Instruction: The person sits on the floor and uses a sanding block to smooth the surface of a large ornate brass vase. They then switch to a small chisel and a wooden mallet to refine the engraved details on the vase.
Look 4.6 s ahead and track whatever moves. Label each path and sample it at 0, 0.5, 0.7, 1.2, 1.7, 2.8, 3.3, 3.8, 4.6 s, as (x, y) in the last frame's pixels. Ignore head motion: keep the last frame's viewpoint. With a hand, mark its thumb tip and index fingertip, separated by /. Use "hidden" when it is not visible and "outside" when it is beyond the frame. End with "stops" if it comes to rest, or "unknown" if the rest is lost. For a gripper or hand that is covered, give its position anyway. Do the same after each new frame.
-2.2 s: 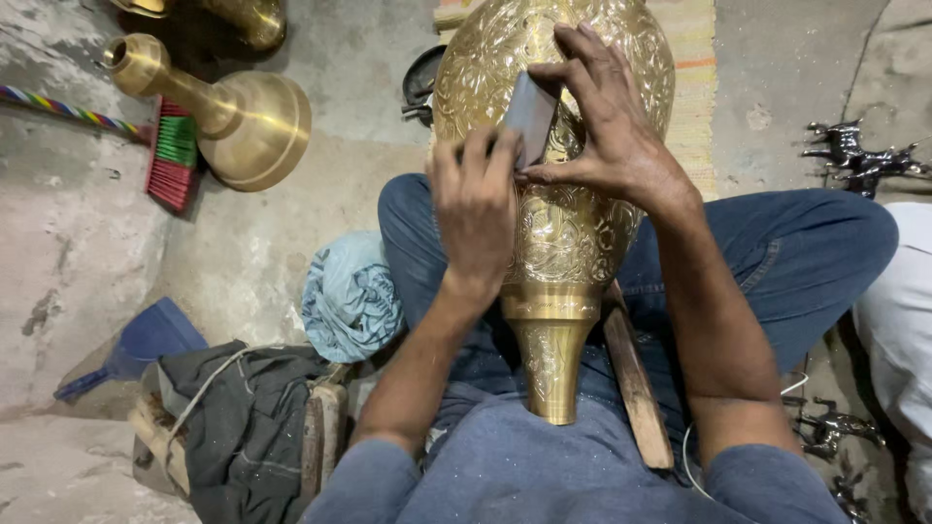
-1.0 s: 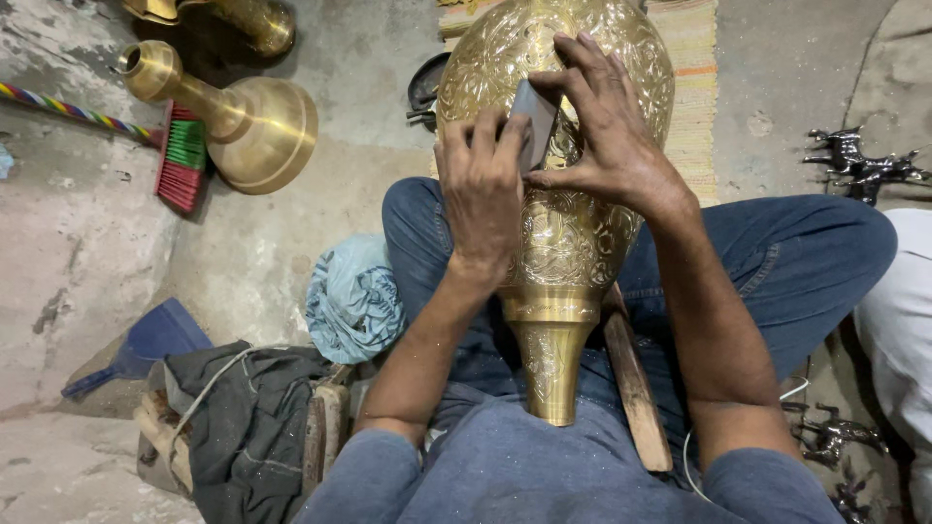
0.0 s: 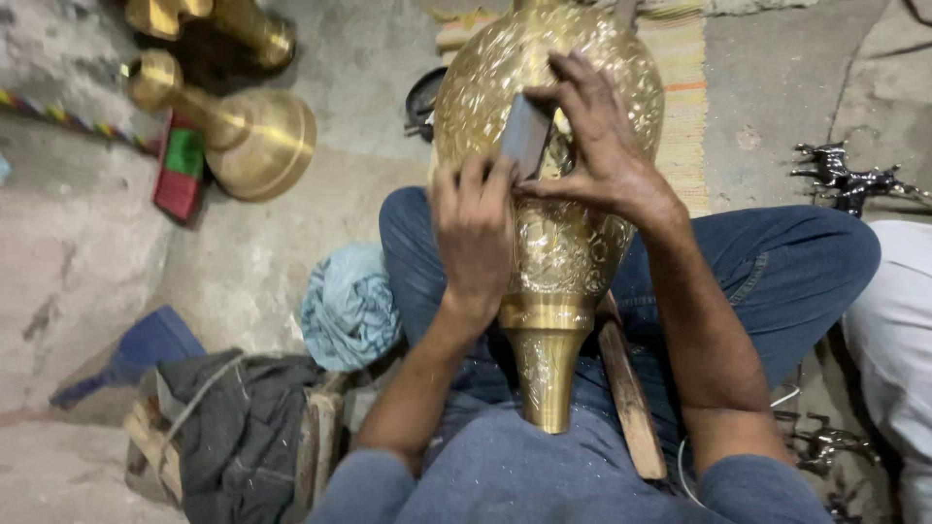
small metal chisel: hidden (478, 115) (503, 135) (525, 135) (522, 134) (521, 131) (522, 130) (525, 129) (541, 137)
left hand: (508, 169)/(509, 146) (483, 149)/(472, 133) (505, 151)/(495, 126) (509, 150)/(510, 133) (509, 148)/(508, 133) (510, 149)/(508, 133) (510, 149)/(508, 131) (514, 149)/(515, 132) (536, 161)/(535, 138)
right hand: (518, 206)/(546, 61) (520, 213)/(535, 77) (521, 169)/(543, 70) (537, 144)/(537, 125) (538, 143)/(538, 127) (536, 142)/(534, 127) (535, 142)/(535, 126) (538, 141)/(538, 123) (573, 115)/(562, 118)

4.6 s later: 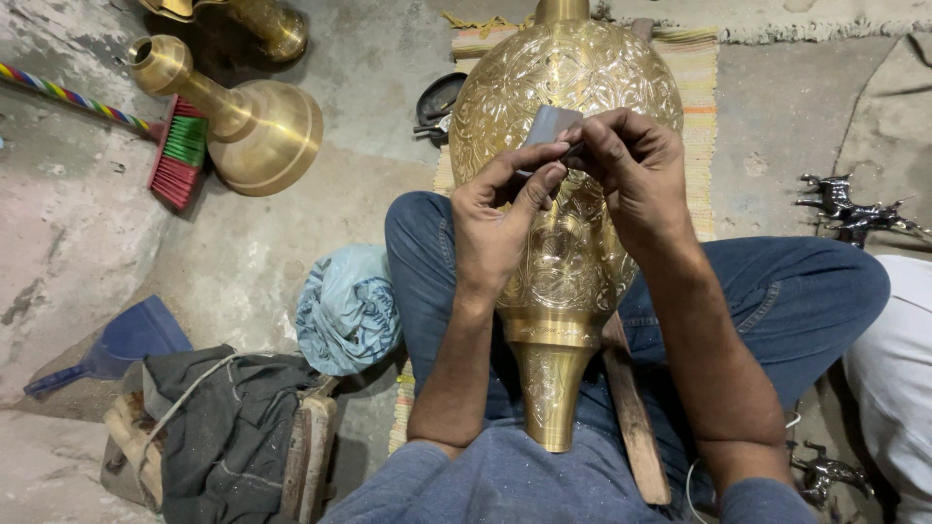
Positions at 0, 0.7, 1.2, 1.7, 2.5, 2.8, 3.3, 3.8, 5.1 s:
small metal chisel: (562, 151) (558, 145) (559, 146) (558, 146) (529, 144) (525, 158) hidden hidden hidden
left hand: (556, 176)/(555, 152) (549, 172)/(545, 145) (554, 173)/(549, 148) (552, 173)/(548, 145) (521, 169)/(524, 148) (520, 175)/(519, 154) (527, 174)/(522, 150) (533, 188)/(525, 148) (534, 174)/(531, 158)
right hand: (595, 132)/(583, 134) (579, 145)/(571, 129) (580, 145)/(573, 130) (581, 143)/(574, 129) (583, 133)/(586, 125) (514, 216)/(561, 82) (526, 215)/(554, 97) (541, 212)/(553, 101) (543, 217)/(555, 100)

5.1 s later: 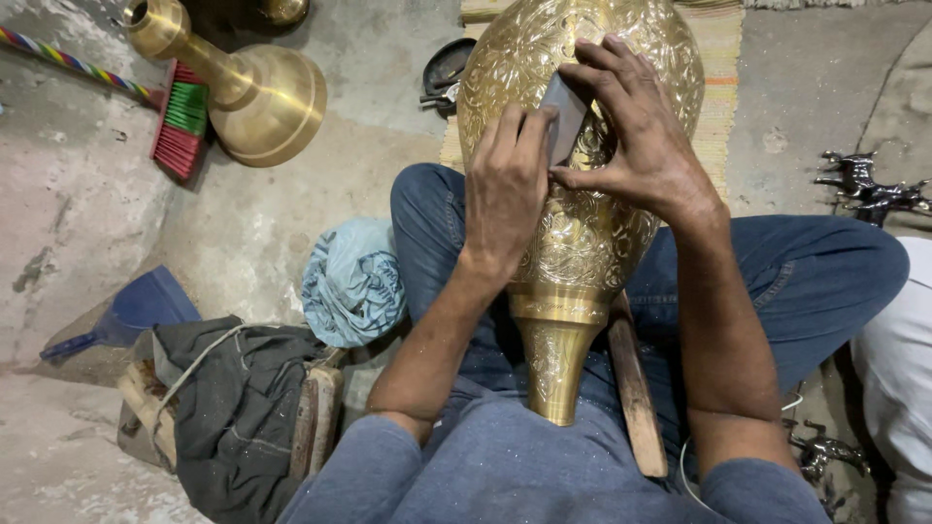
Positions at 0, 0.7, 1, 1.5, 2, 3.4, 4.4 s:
left hand: (544, 148)/(541, 130) (542, 150)/(541, 130) (534, 171)/(533, 140) (532, 164)/(532, 140) (542, 147)/(543, 125) (545, 127)/(537, 107) (554, 142)/(549, 118)

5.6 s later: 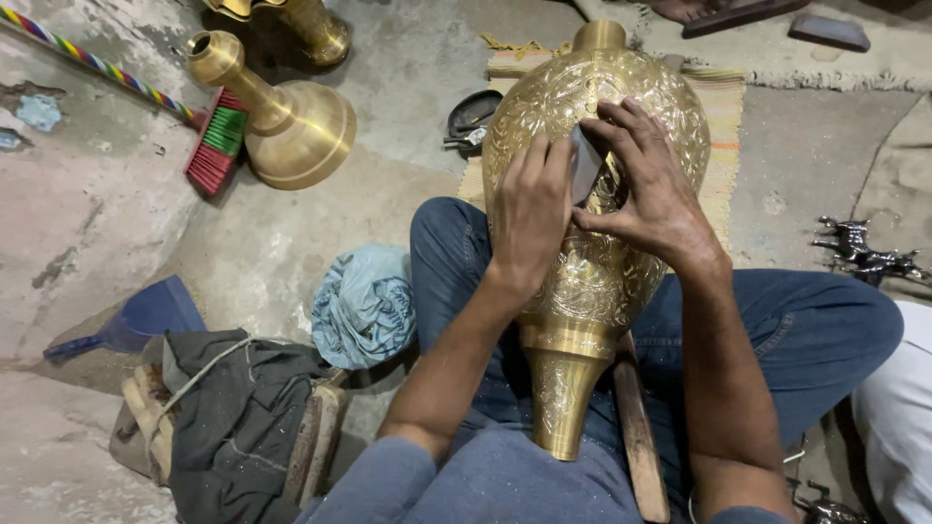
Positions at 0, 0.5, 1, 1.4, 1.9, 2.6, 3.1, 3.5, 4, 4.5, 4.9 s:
left hand: (567, 173)/(561, 149) (567, 164)/(562, 137) (557, 181)/(554, 152) (567, 170)/(563, 144) (558, 175)/(554, 149) (560, 177)/(553, 166) (561, 169)/(554, 153) (554, 185)/(547, 171) (562, 177)/(556, 152) (563, 175)/(553, 155) (572, 161)/(566, 135)

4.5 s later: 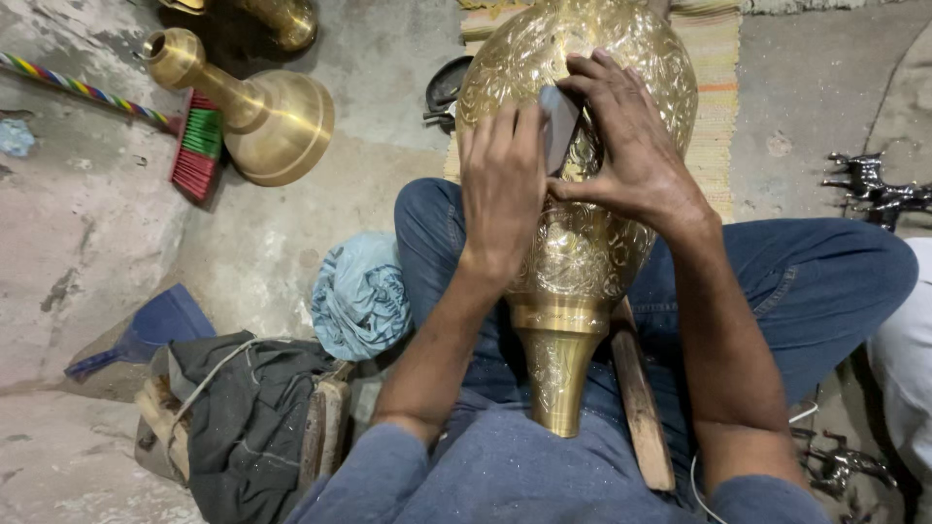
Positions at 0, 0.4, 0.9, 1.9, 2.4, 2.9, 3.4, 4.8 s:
left hand: (541, 142)/(528, 121) (549, 126)/(538, 97) (541, 147)/(531, 129) (535, 158)/(522, 124) (550, 142)/(538, 97) (555, 90)/(549, 42) (541, 151)/(546, 138) (549, 157)/(546, 146)
right hand: (542, 202)/(569, 76) (541, 206)/(567, 78) (542, 202)/(565, 80) (540, 204)/(566, 77) (540, 205)/(567, 80) (545, 204)/(572, 73) (577, 137)/(568, 110) (575, 136)/(564, 124)

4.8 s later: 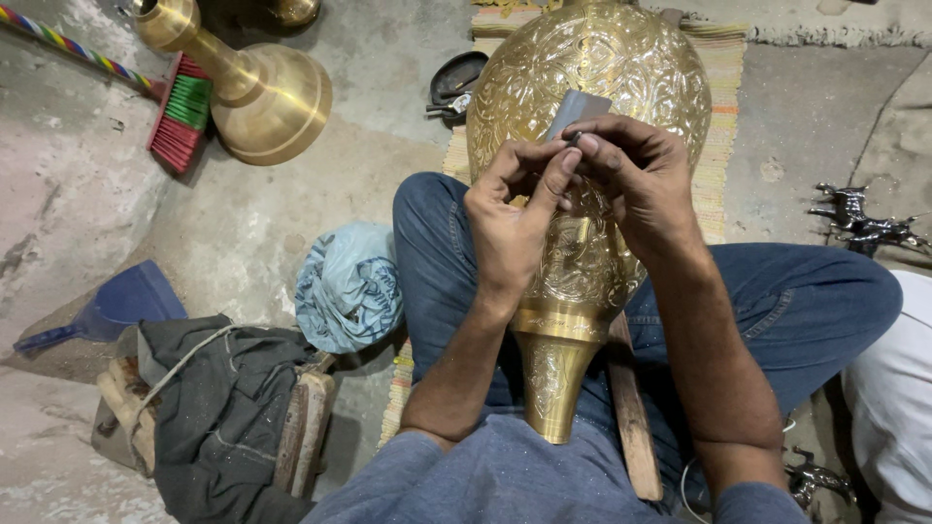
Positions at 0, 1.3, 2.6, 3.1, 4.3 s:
small metal chisel: (572, 141) (576, 142) (571, 140) (571, 138) (529, 167)
left hand: (567, 164)/(565, 153) (567, 169)/(569, 139) (569, 165)/(561, 140) (567, 165)/(563, 139) (528, 185)/(524, 155)
right hand: (593, 145)/(583, 132) (599, 138)/(591, 126) (589, 142)/(586, 126) (591, 142)/(591, 125) (569, 147)/(587, 112)

